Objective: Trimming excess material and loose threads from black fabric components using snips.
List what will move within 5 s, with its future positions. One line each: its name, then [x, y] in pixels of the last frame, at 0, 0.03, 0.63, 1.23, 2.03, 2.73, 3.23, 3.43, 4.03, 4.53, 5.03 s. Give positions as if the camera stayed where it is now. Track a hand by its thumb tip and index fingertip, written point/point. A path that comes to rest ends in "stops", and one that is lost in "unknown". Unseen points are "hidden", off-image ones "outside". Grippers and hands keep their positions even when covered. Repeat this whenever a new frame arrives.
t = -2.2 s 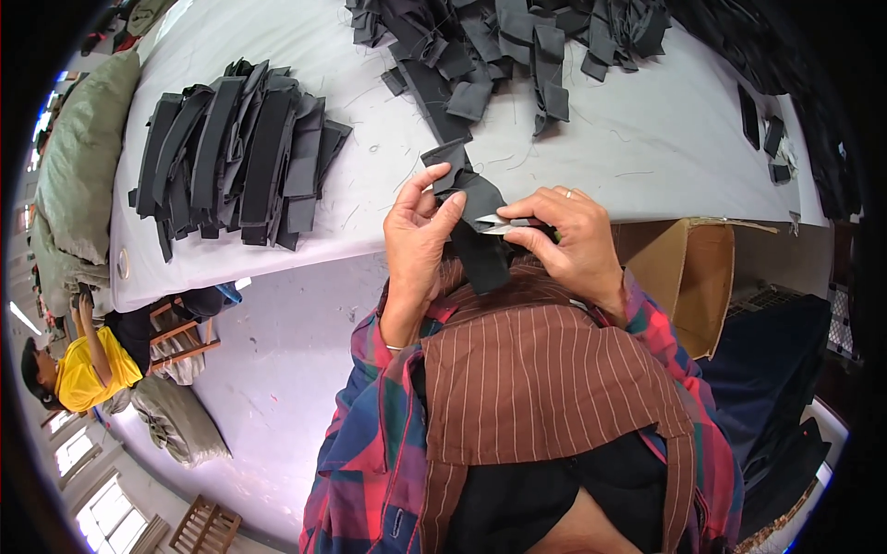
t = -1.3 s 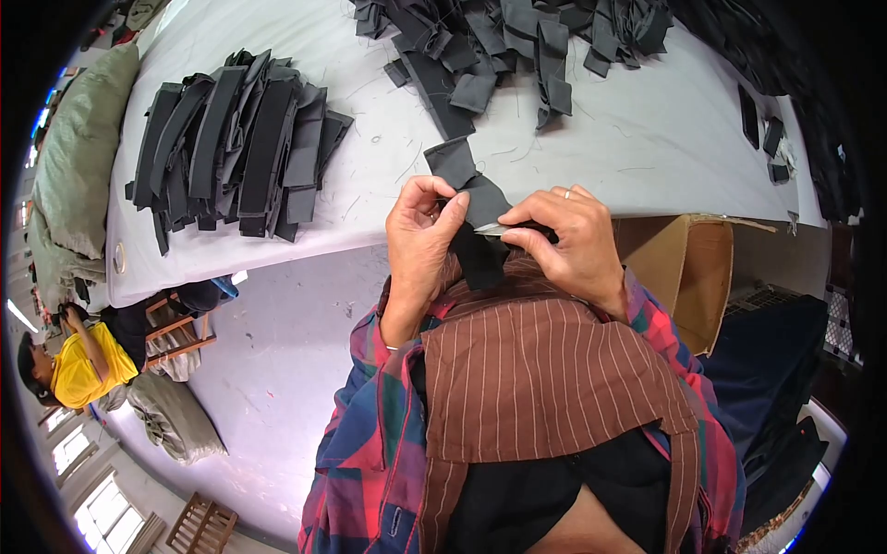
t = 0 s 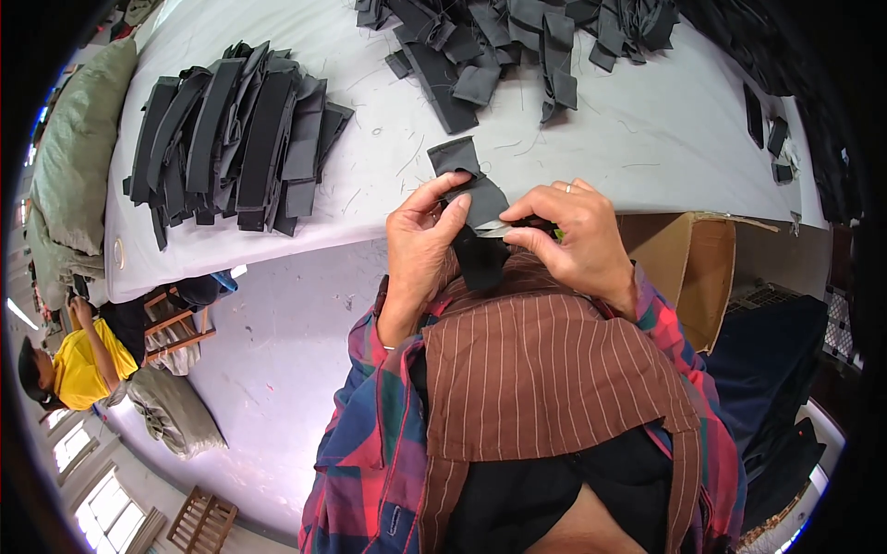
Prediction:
black thread snips with green tie: [513, 229] [513, 228] [499, 200] [520, 179] [532, 206] [516, 213] [515, 187] [512, 199] [526, 181] [514, 161] [528, 134]
black fabric strap with gray tabs: [473, 211] [472, 210] [480, 220] [476, 222] [468, 223] [469, 222] [471, 220] [471, 221] [465, 217] [487, 211] [483, 192]
left hand: [468, 200]/[464, 173] [469, 199]/[464, 172] [478, 212]/[455, 159] [468, 210]/[467, 182] [461, 223]/[434, 164] [466, 221]/[439, 171] [404, 180]/[442, 169] [450, 197]/[447, 172] [459, 206]/[452, 170] [472, 228]/[481, 207] [479, 217]/[454, 171]
right hand: [515, 234]/[519, 221] [514, 236]/[516, 222] [493, 209]/[502, 195] [514, 185]/[519, 175] [521, 215]/[521, 205] [513, 214]/[520, 207] [503, 200]/[503, 171] [517, 205]/[510, 191] [507, 199]/[504, 166] [506, 165]/[492, 153] [504, 155]/[497, 158]

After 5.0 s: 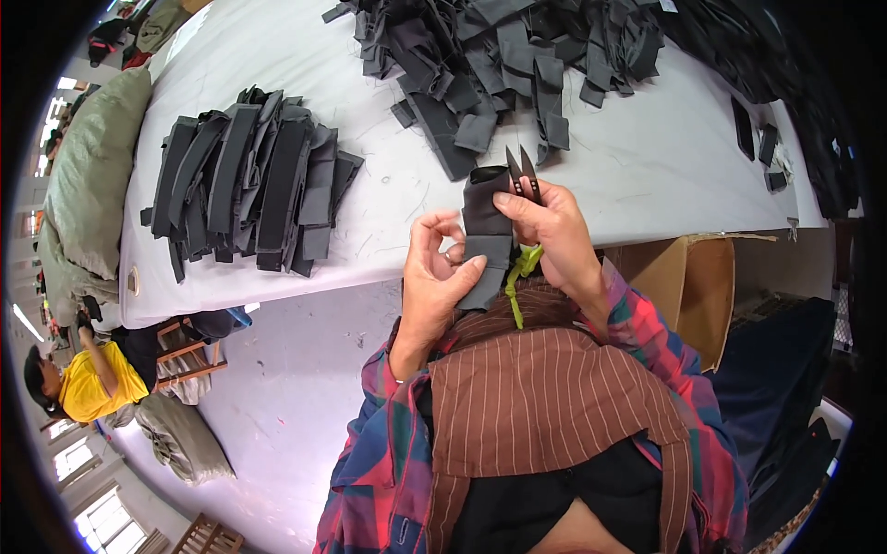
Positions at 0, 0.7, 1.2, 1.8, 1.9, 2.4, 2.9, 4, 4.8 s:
black thread snips with green tie: [524, 180] [529, 229] [510, 274] [533, 220] [536, 221] [515, 238] [538, 197] [566, 189] [531, 235]
black fabric strap with gray tabs: [485, 235] [488, 263] [487, 283] [497, 254] [506, 251] [490, 236] [486, 226] [490, 226] [474, 201]
left hand: [482, 259]/[458, 217] [468, 242]/[464, 274] [465, 247]/[459, 284] [485, 236]/[492, 247] [497, 244]/[500, 240] [469, 218]/[476, 210] [473, 211]/[474, 194] [471, 223]/[466, 203] [474, 235]/[446, 220]
right hand: [503, 200]/[497, 204] [509, 243]/[512, 212] [519, 277]/[510, 264] [511, 236]/[509, 213] [510, 228]/[513, 226] [511, 243]/[502, 234] [534, 213]/[523, 181] [562, 192]/[552, 176] [529, 242]/[528, 229]

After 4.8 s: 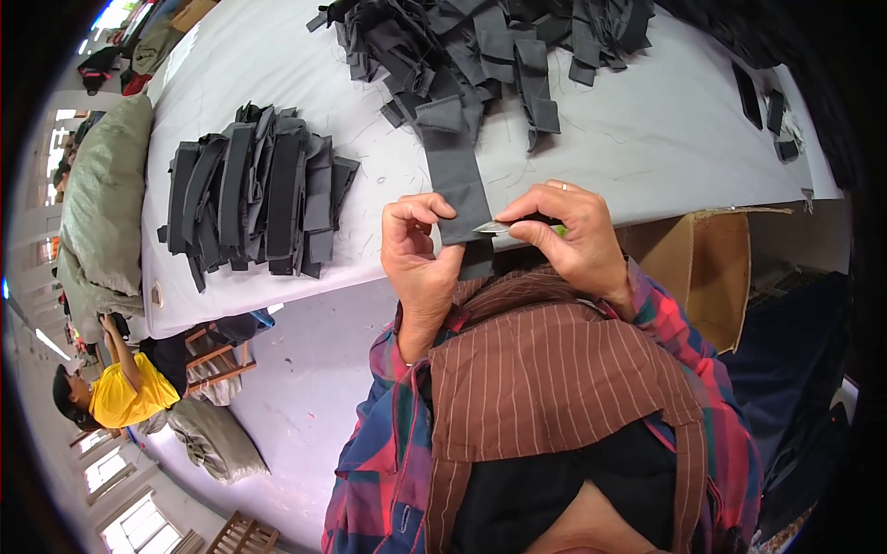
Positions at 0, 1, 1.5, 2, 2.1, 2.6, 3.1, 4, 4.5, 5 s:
black thread snips with green tie: [516, 226] [501, 183] [487, 238] [492, 249] [499, 246] [496, 202] [487, 211] [510, 187] [505, 205] [577, 187]
black fabric strap with gray tabs: [459, 197] [453, 199] [451, 195] [446, 196] [443, 198] [446, 197] [451, 199] [473, 196] [464, 204] [484, 211]
left hand: [463, 229]/[431, 218] [458, 237]/[423, 210] [457, 222]/[447, 211] [443, 225]/[447, 207] [444, 226]/[445, 207] [452, 235]/[451, 213] [459, 239]/[456, 219] [492, 247]/[484, 217] [463, 192]/[442, 170] [487, 192]/[471, 174]
right hand: [514, 233]/[512, 219] [483, 190]/[476, 182] [474, 249]/[471, 236] [485, 250]/[474, 238] [494, 252]/[483, 234] [500, 212]/[490, 194] [482, 220]/[477, 200] [481, 203]/[488, 168] [485, 213]/[481, 202] [566, 193]/[565, 175]

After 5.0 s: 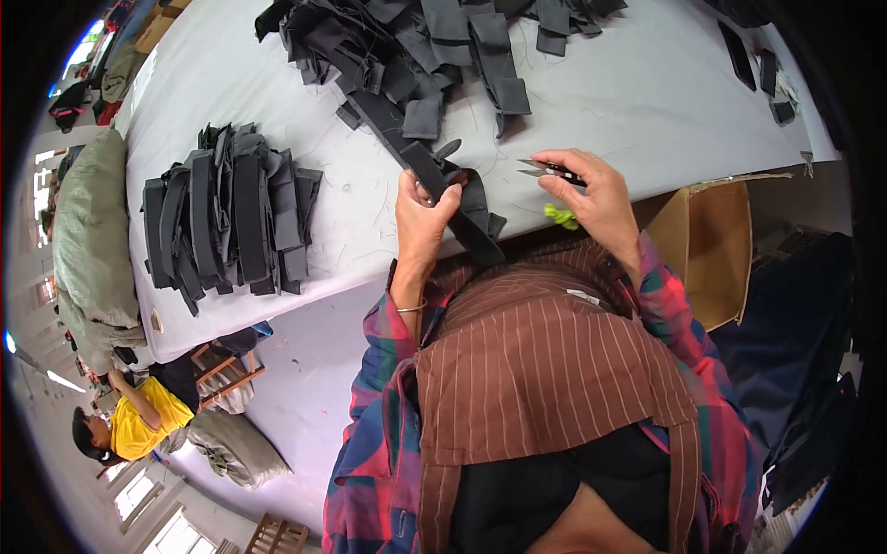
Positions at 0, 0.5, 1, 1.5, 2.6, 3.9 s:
black thread snips with green tie: [554, 172] [501, 202] [500, 203] [493, 204] [476, 202] [538, 164]
left hand: [457, 185]/[439, 167] [455, 191]/[439, 172] [456, 190]/[440, 169] [454, 194]/[439, 172] [454, 196]/[438, 172] [266, 127]/[261, 108]
right hand: [541, 180]/[540, 159] [501, 208]/[502, 194] [504, 209]/[507, 198] [492, 207]/[490, 199] [484, 206]/[480, 196] [536, 167]/[529, 161]

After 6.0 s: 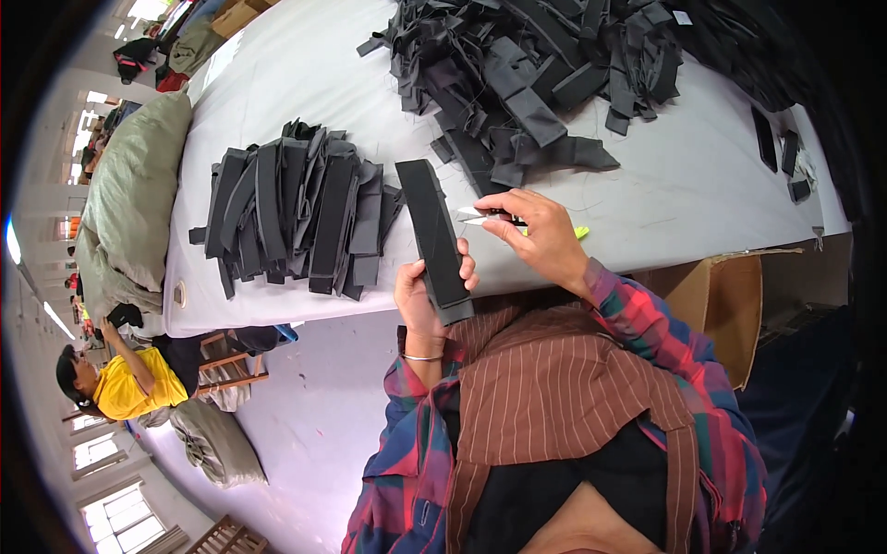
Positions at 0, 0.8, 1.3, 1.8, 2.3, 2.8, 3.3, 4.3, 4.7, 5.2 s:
black thread snips with green tie: [495, 215] [499, 208] [513, 212] [522, 213] [519, 217] [516, 225] [526, 212] [535, 252] stops
black fabric strap with gray tabs: [434, 238] [462, 257] [476, 255] [476, 259] [485, 264] [494, 271] [501, 275] [473, 244] stops
left hand: [414, 261]/[452, 240] [441, 276]/[482, 261] [455, 275]/[490, 260] [456, 280]/[489, 266] [466, 286]/[497, 258] [474, 291]/[504, 262] [480, 291]/[504, 259] [455, 266]/[475, 239] [454, 264]/[478, 237] [459, 264]/[480, 234]
right hand: [488, 225]/[484, 206] [497, 216]/[495, 197] [510, 222]/[508, 203] [516, 213]/[516, 199] [511, 221]/[514, 211] [513, 226]/[514, 215] [523, 214]/[523, 204] [533, 260]/[529, 242] stops

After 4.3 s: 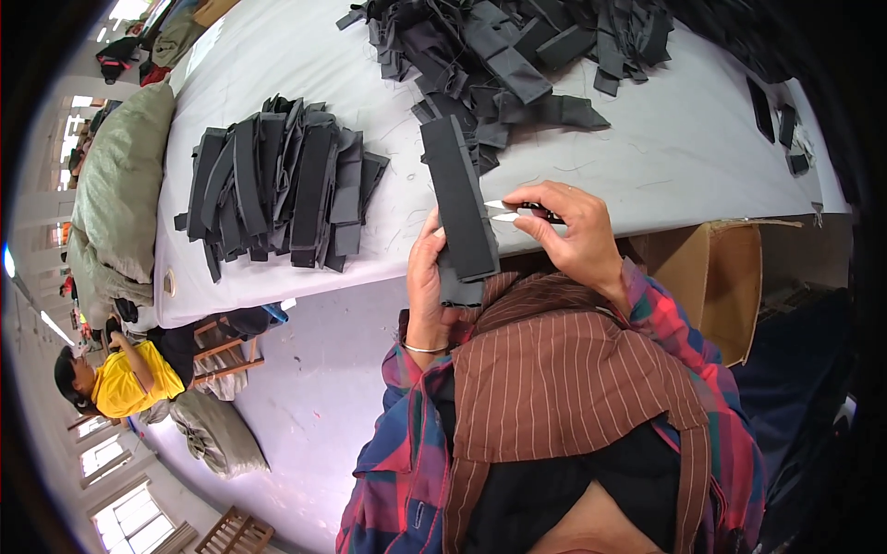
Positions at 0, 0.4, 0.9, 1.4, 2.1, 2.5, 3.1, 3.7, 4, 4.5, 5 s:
black thread snips with green tie: [524, 211] [529, 215] [527, 214] [526, 218] [509, 245] [512, 238] [558, 143] [534, 192] [518, 215] [549, 177] [557, 190]
black fabric strap with gray tabs: [459, 205] [455, 203] [460, 201] [457, 202] [465, 200] [471, 198] [499, 208] [473, 222] [483, 227] [498, 220] [501, 213]
left hand: [439, 227]/[461, 201] [438, 226]/[464, 198] [443, 225]/[465, 194] [436, 220]/[456, 196] [443, 216]/[458, 186] [474, 224]/[470, 196] [489, 249]/[478, 219] [463, 222]/[459, 208] [472, 224]/[469, 209] [496, 235]/[477, 205] [489, 225]/[471, 213]
right hand: [523, 219]/[517, 199] [519, 223]/[517, 204] [520, 224]/[516, 205] [524, 227]/[521, 207] [507, 250]/[506, 238] [513, 249]/[495, 218] [533, 153]/[537, 160] [526, 201]/[528, 173] [523, 223]/[522, 206] [519, 187]/[522, 164] [532, 187]/[544, 194]

